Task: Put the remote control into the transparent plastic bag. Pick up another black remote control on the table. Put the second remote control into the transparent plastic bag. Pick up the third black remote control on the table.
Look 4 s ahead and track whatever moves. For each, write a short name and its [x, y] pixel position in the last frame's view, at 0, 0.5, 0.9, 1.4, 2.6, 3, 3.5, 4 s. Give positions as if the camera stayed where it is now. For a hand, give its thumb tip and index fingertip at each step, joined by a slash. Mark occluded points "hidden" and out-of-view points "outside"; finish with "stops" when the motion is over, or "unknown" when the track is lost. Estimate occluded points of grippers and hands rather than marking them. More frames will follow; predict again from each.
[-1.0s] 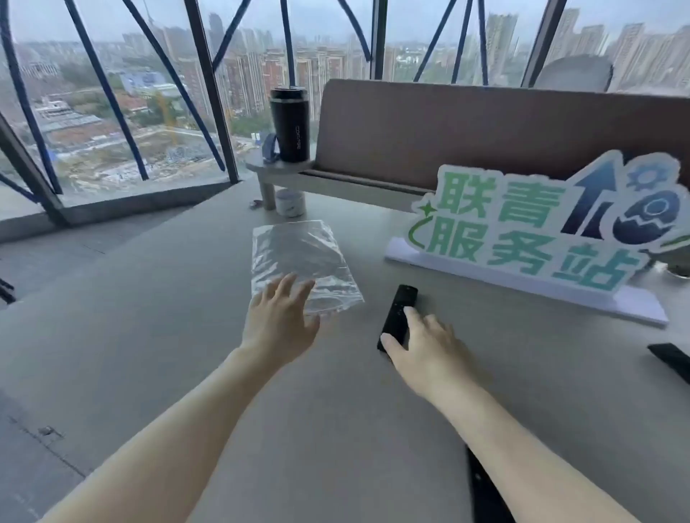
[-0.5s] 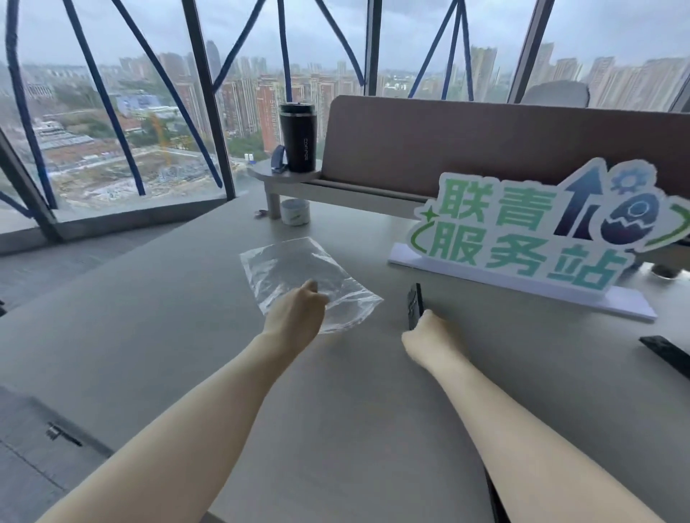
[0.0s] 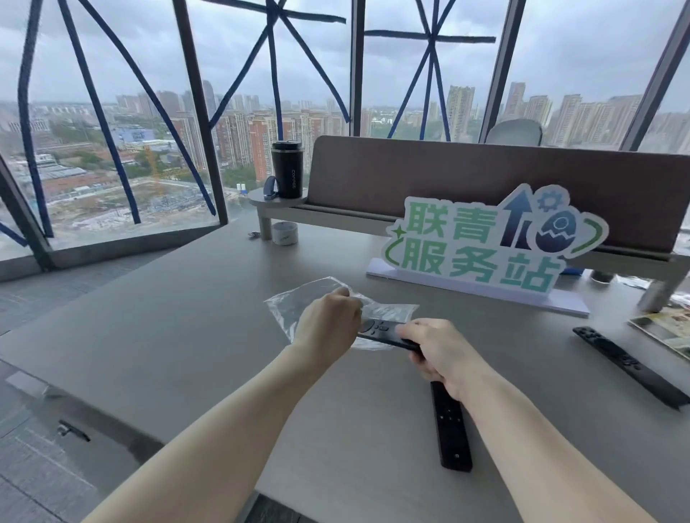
transparent zip plastic bag: [334, 313] [345, 337] [345, 345] [353, 360] [392, 362] [380, 365] [389, 369] [451, 314]
short black remote control: [386, 333] [368, 380] [368, 380] [368, 380] hidden hidden hidden hidden
black remote control: [451, 424] [451, 424] [466, 410] hidden hidden hidden hidden hidden
long black remote control: [629, 364] [629, 364] [629, 364] [629, 364] [522, 412] [431, 404] [431, 404] hidden
left hand: [350, 311]/[346, 326] [351, 313]/[357, 325] [365, 332]/[367, 343] [388, 337]/[390, 341] [453, 338]/[451, 354] [430, 345]/[431, 353] [367, 420]/[370, 422] [395, 220]/[388, 224]
right hand: [396, 332]/[402, 342] [427, 394]/[457, 399] [473, 418]/[465, 417] [479, 396]/[455, 389] [569, 440]/[551, 424] [507, 389]/[494, 378] [488, 374]/[470, 365] [575, 229]/[543, 224]

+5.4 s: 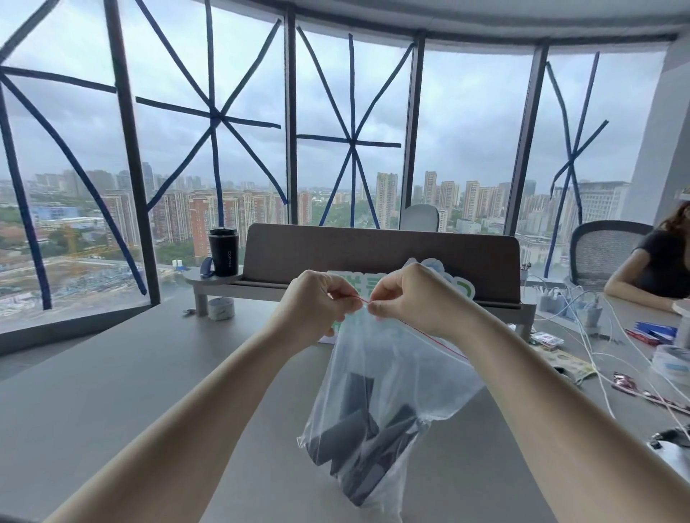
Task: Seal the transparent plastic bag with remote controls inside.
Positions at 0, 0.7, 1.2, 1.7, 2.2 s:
transparent zip plastic bag: [377, 404] [359, 400] [295, 370] [235, 349] [201, 337]
left hand: [359, 303]/[359, 306] [342, 294]/[345, 303] [252, 281]/[254, 285] [188, 278]/[194, 279] [139, 329]/[141, 324]
right hand: [366, 305]/[369, 314] [364, 301]/[363, 308] [370, 316]/[373, 327] [288, 273]/[294, 282] [222, 333]/[226, 338]

